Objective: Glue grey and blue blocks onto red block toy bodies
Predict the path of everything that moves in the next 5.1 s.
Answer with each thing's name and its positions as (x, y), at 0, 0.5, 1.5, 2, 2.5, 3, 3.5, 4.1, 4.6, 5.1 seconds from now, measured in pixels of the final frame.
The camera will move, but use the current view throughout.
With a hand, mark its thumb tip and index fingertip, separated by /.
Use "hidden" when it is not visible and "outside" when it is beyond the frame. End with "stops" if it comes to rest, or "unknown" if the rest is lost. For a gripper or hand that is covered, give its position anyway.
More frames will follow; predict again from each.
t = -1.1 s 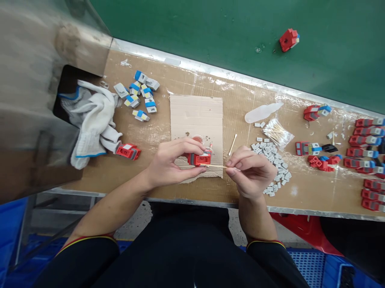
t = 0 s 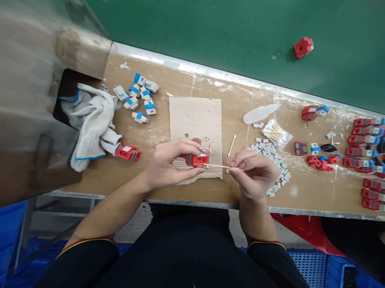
red block toy body: (197, 159) (199, 161) (202, 164) (200, 164) (200, 163) (187, 150) (198, 160) stops
cotton swab: (221, 166) (225, 166) (218, 165) (217, 164) (232, 167) (216, 158) (217, 162) (214, 163) (215, 162) (219, 162)
left hand: (206, 169)/(202, 158) (208, 172)/(204, 160) (209, 177)/(206, 163) (208, 177)/(203, 162) (207, 175)/(201, 162) (197, 159)/(188, 148) (209, 169)/(203, 161) stops
right hand: (226, 167)/(236, 172) (236, 169)/(246, 173) (226, 168)/(234, 173) (231, 167)/(241, 173) (243, 168)/(253, 174) (211, 156)/(214, 162) (227, 166)/(235, 169) (222, 166)/(230, 171) (224, 166)/(232, 171) (228, 165)/(236, 169)

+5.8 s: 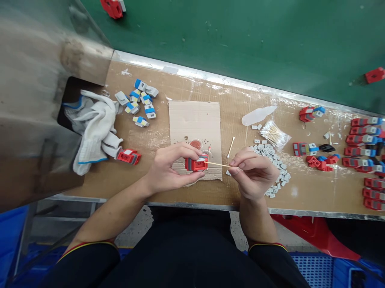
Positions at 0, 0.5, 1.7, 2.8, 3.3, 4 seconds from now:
red block toy body: (197, 163) (199, 165) (88, 102) (156, 176) (195, 208) (207, 236)
cotton swab: (219, 165) (215, 167) (248, 137) (205, 160) stops
grey, blue and yellow block: (152, 91) (152, 91) (152, 91) (228, 218) (202, 233) (210, 259)
left hand: (207, 172)/(201, 164) (208, 174)/(201, 166) (95, 112)/(80, 96) (166, 207)/(155, 163) (208, 247)/(200, 208) (215, 269)/(206, 236)
right hand: (228, 166)/(236, 171) (223, 169)/(230, 175) (249, 148)/(249, 142) (224, 216)/(227, 205) (207, 229)/(201, 226) (218, 255)/(213, 219)

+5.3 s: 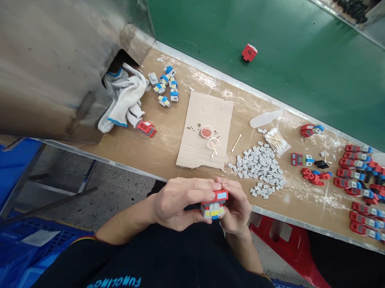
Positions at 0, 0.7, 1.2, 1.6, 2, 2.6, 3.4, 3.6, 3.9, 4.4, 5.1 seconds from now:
red block toy body: (217, 197) (216, 200) (228, 194) (223, 205) (208, 199) (187, 186) (188, 193) (188, 197) stops
grey, blue and yellow block: (214, 212) (213, 216) (222, 214) (218, 219) (199, 212) (174, 196) (180, 205) hidden hidden hidden hidden
left hand: (214, 226)/(218, 201) (214, 226)/(224, 203) (218, 214)/(234, 205) (222, 222)/(240, 202) (190, 206)/(215, 198) (186, 161)/(191, 178) (174, 182)/(196, 192) (170, 190)/(194, 196) (172, 198)/(195, 198) (173, 194)/(194, 193) (172, 194)/(194, 195)
right hand: (215, 213)/(221, 186) (217, 214)/(221, 188) (219, 206)/(223, 187) (218, 218)/(227, 192) (185, 213)/(203, 197) (209, 204)/(208, 200) (190, 207)/(182, 207) (190, 211)/(181, 210) (189, 212)/(180, 215) (191, 209)/(183, 210) (188, 209)/(181, 214)

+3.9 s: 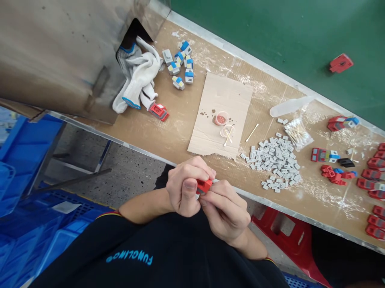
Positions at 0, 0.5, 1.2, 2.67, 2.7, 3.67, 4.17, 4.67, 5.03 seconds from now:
red block toy body: (204, 185) (205, 182) (204, 182) (205, 168) (206, 169) (222, 195) (220, 201) (223, 197) (244, 201)
grey, blue and yellow block: hidden hidden hidden (194, 174) (195, 175) (208, 187) (208, 191) (210, 189) (238, 188)
left hand: (190, 179)/(211, 182) (191, 175)/(211, 177) (189, 175)/(211, 179) (198, 138)/(204, 161) (198, 136)/(205, 160) (215, 149)/(222, 185) (221, 160)/(218, 182) unknown
right hand: (202, 196)/(195, 198) (205, 193)/(198, 193) (201, 193)/(195, 196) (206, 189)/(207, 182) (207, 190)/(211, 180) (203, 194)/(213, 187) (196, 202)/(208, 191) (200, 204)/(206, 183) (270, 209)/(233, 186)

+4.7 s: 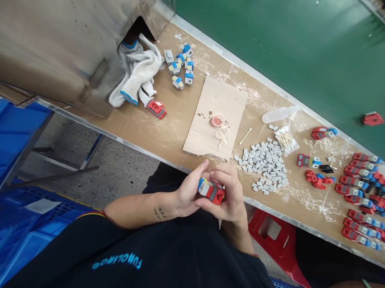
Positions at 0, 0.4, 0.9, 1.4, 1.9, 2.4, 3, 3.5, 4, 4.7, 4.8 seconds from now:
red block toy body: (215, 194) (235, 198) (227, 200) (224, 207) (223, 211) (224, 215) (225, 223) (224, 229) (225, 234) (227, 209) (228, 208)
grey, blue and yellow block: (203, 186) (230, 186) (225, 185) (223, 191) (223, 195) (223, 197) (223, 204) (222, 209) (223, 214) (226, 192) (228, 192)
right hand: (193, 201)/(200, 181) (259, 205)/(226, 184) (262, 208)/(225, 184) (258, 219)/(223, 191) (247, 215)/(220, 195) (257, 217)/(224, 199) (270, 243)/(225, 205) (272, 254)/(223, 209) (270, 246)/(224, 215) (264, 211)/(230, 194) (262, 210)/(229, 192)

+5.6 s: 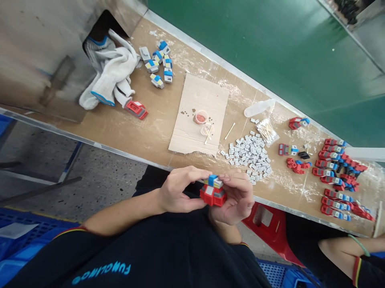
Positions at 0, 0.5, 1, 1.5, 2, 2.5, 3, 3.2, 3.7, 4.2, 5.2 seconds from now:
red block toy body: (213, 195) (195, 184) (206, 192) (209, 190) (209, 189) (212, 191) (212, 188) (211, 186) (212, 195) (212, 195) (191, 162)
grey, blue and yellow block: (214, 182) (197, 171) (207, 178) (209, 176) (207, 176) (210, 178) (209, 175) (208, 173) (211, 181) (210, 180) (205, 164)
left hand: (211, 197)/(213, 176) (199, 200)/(196, 168) (208, 212)/(203, 177) (210, 203)/(206, 177) (210, 194)/(205, 175) (212, 194)/(208, 178) (213, 191)/(206, 178) (213, 191)/(206, 177) (217, 201)/(209, 185) (216, 202)/(209, 186) (187, 156)/(203, 160)
right hand: (251, 200)/(221, 184) (244, 195)/(218, 177) (234, 189)/(208, 179) (251, 196)/(210, 181) (242, 199)/(209, 180) (249, 185)/(214, 183) (244, 182)/(213, 179) (239, 185)/(209, 176) (242, 185)/(214, 184) (236, 182)/(214, 186) (191, 172)/(200, 150)

